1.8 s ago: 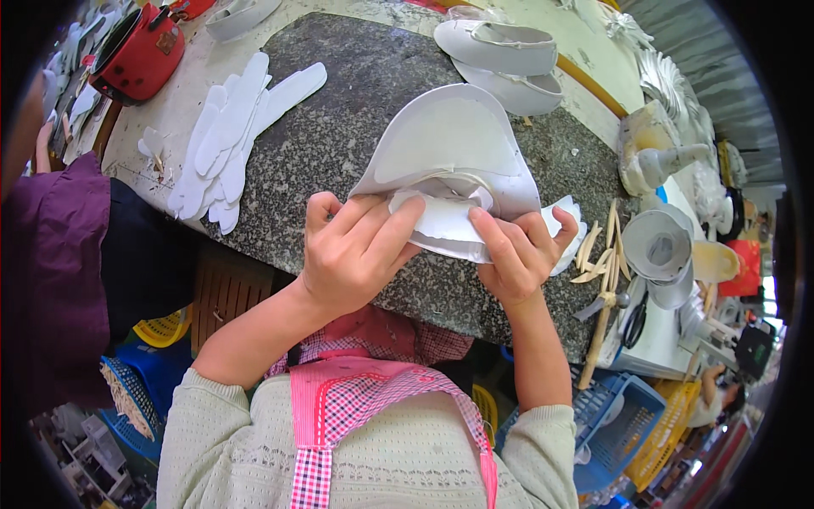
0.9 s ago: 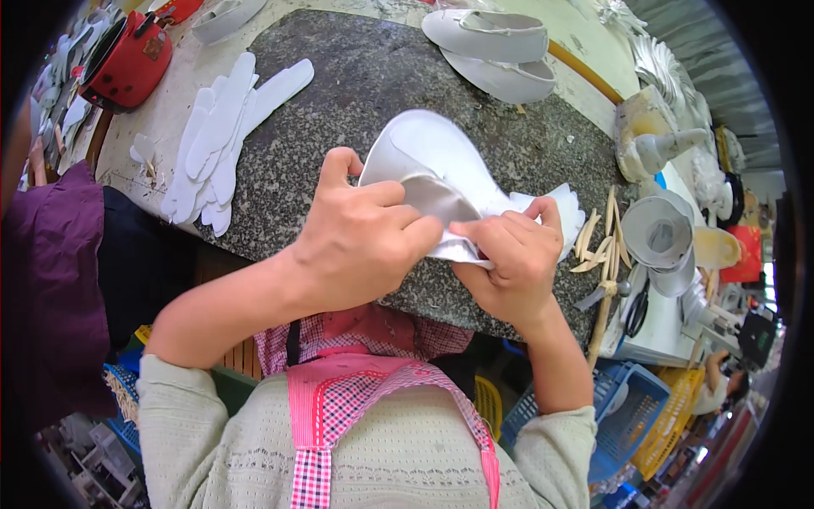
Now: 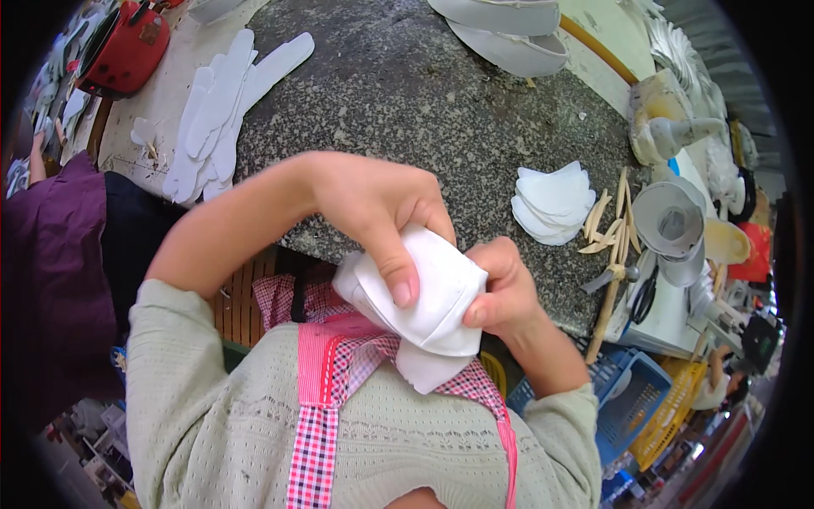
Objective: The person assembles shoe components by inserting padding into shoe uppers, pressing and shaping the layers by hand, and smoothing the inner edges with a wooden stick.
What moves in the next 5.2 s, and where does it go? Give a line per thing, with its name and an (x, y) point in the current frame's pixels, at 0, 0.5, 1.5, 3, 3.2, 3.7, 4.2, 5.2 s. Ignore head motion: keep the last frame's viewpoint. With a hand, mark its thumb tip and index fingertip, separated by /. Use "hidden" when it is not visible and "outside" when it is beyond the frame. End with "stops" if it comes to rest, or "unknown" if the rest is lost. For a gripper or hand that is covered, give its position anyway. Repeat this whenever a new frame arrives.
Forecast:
white shoe upper with sparkly bow: (426, 303) (427, 304) (453, 149) (477, 156) (475, 157) (445, 137) (418, 126) (363, 120)
left hand: (404, 314)/(405, 285) (369, 315)/(413, 283) (398, 214)/(412, 193) (438, 228)/(450, 213) (441, 223)/(451, 205) (429, 195)/(432, 187) (429, 187)/(418, 170) (421, 181)/(404, 169)
right hand: (465, 316)/(435, 293) (475, 339)/(452, 314) (462, 230)/(454, 198) (471, 215)/(458, 208) (468, 216)/(457, 204) (450, 198)/(446, 193) (439, 186)/(436, 179) (413, 162)/(415, 154)

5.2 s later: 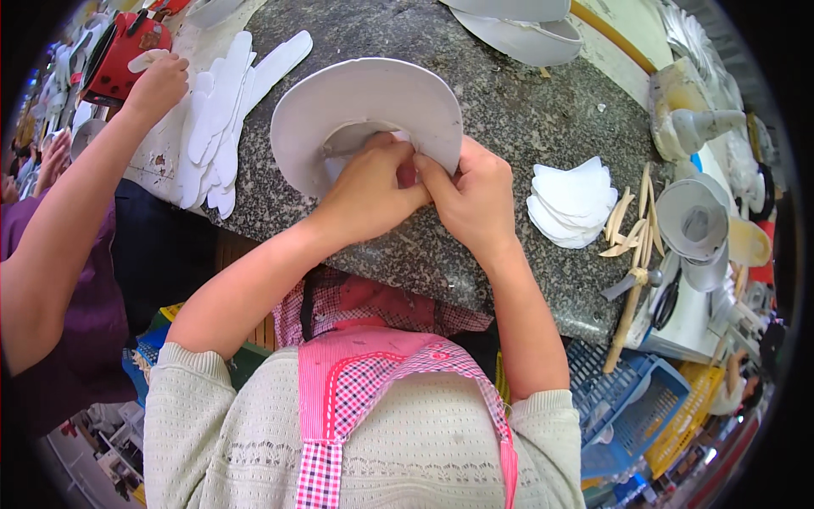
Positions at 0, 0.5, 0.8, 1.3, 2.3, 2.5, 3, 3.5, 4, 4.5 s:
white shoe upper with sparkly bow: (366, 117) (371, 89) (368, 94) (392, 105) (448, 63) (446, 69) (425, 94) (421, 97) (430, 101) (440, 98)
left hand: (431, 181)/(414, 168) (410, 165)/(397, 156) (372, 176)/(363, 180) (394, 212)/(382, 190) (413, 123)/(433, 115) (412, 147)/(422, 141) (382, 189)/(392, 166) (385, 198)/(393, 170) (401, 195)/(422, 156) (409, 194)/(407, 181)
right hand: (421, 161)/(424, 152) (432, 80)/(447, 83) (424, 74)/(443, 76) (439, 91)/(445, 88) (498, 98)/(538, 88) (497, 101)/(540, 91) (453, 127)/(511, 84) (456, 128)/(510, 69) (457, 131)/(509, 75) (460, 170)/(490, 146)

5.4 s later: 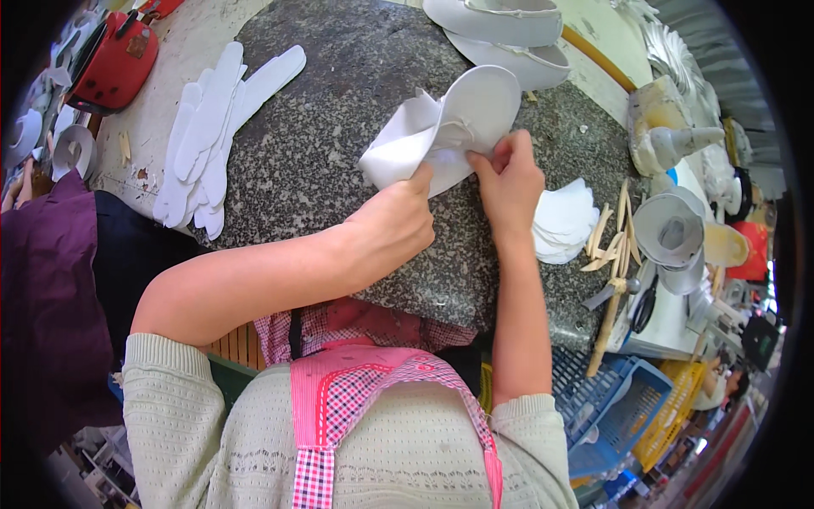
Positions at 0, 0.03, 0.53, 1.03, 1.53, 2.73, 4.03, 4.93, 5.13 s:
white shoe upper with sparkly bow: (443, 130) (443, 130) (441, 117) (438, 115) (435, 194) (524, 172) (439, 201) (466, 204) (471, 243)
wooden-handled hammer: (610, 312) (610, 312) (610, 312) (610, 312) (610, 312) (610, 312) (613, 307) (543, 248) (543, 239)
left hand: (393, 229)/(400, 202) (392, 228)/(398, 203) (399, 211)/(401, 196) (403, 211)/(401, 199) (413, 233)/(421, 195) (444, 268)/(481, 193) (397, 219)/(417, 214) (399, 227)/(419, 205) (404, 229)/(419, 212)
right hand: (465, 165)/(490, 155) (471, 162)/(496, 151) (450, 200)/(437, 159) (447, 209)/(438, 175) (458, 219)/(466, 187) (510, 259)/(504, 250) (608, 307)/(621, 302) (511, 261)/(513, 233) (485, 256)/(496, 239)

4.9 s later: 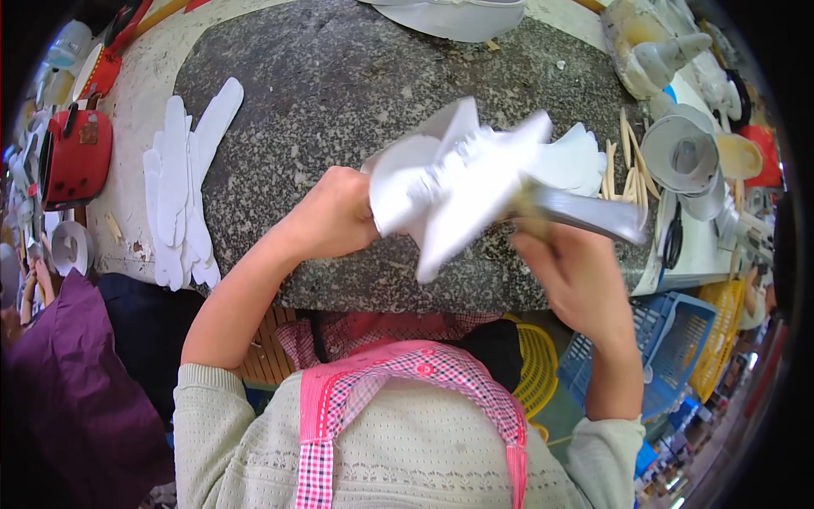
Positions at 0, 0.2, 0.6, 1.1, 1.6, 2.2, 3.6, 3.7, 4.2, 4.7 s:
white shoe upper with sparkly bow: (455, 185) (471, 225) (426, 169) (432, 167) (481, 147) (508, 171) (464, 151) (455, 158) (406, 197) (421, 189)
wooden-handled hammer: (547, 223) (543, 211) (534, 188) (548, 219) (647, 243) stops
flat wooden stick: hidden hidden hidden hidden hidden hidden hidden hidden (614, 175) (645, 182)
left hand: (391, 228)/(406, 199) (396, 229)/(407, 207) (403, 229)/(414, 200) (399, 223)/(410, 187) (463, 154)/(472, 117) (475, 197)/(489, 159) (387, 190)/(407, 182) (378, 204)/(400, 192) (355, 237)/(369, 208) (364, 235)/(380, 198)
right hand: (515, 241)/(512, 207) (487, 240)/(496, 216) (489, 223)/(494, 202) (545, 239)/(547, 226) (642, 230)/(660, 223) (537, 243)/(521, 188) (606, 164)/(611, 144) (602, 160)/(606, 145) (635, 199)/(645, 200) (640, 166)/(644, 160)

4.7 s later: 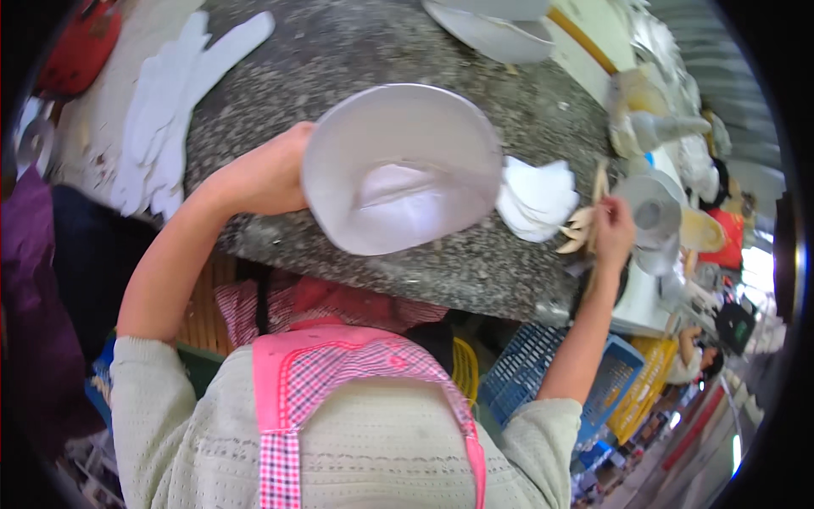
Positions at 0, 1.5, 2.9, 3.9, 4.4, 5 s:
white shoe upper with sparkly bow: (402, 169) (394, 186) (420, 186) (435, 158) (498, 160) (513, 234)
flat wooden stick: (598, 219) (396, 209) hidden (413, 187) hidden hidden
left hand: (337, 200)/(361, 169) (324, 215)/(348, 203) (353, 231)/(384, 208) (359, 219)/(385, 190) (416, 258)/(441, 191) (485, 300)/(511, 246)
right hand: (596, 204)/(601, 200) (424, 207)/(421, 198) (428, 208)/(429, 195) (429, 190)/(436, 176) (454, 247)/(466, 203) (536, 260)/(526, 182)

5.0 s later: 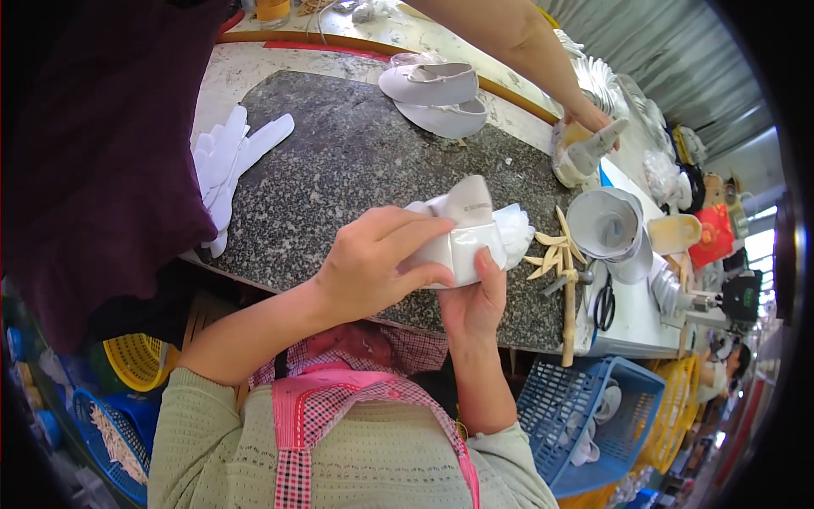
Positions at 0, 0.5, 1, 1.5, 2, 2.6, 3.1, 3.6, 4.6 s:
white shoe upper with sparkly bow: (460, 235) (458, 201) (452, 214) (432, 209) (419, 231) (427, 215) (422, 211) (431, 229) (424, 231)
left hand: (447, 280)/(448, 229) (434, 258)/(422, 236) (417, 243)/(417, 213) (396, 244)/(397, 230) (386, 258)/(383, 252) (402, 233)/(393, 213) (403, 252)/(402, 238) (406, 270)/(399, 264) (390, 237)/(407, 222)
right hand: (483, 253)/(475, 211) (465, 259)/(482, 217) (447, 230)/(464, 198) (440, 218)/(445, 195) (438, 226)/(441, 207) (427, 238)/(448, 212) (453, 238)/(460, 214) (446, 270)/(466, 223) (444, 243)/(438, 217)

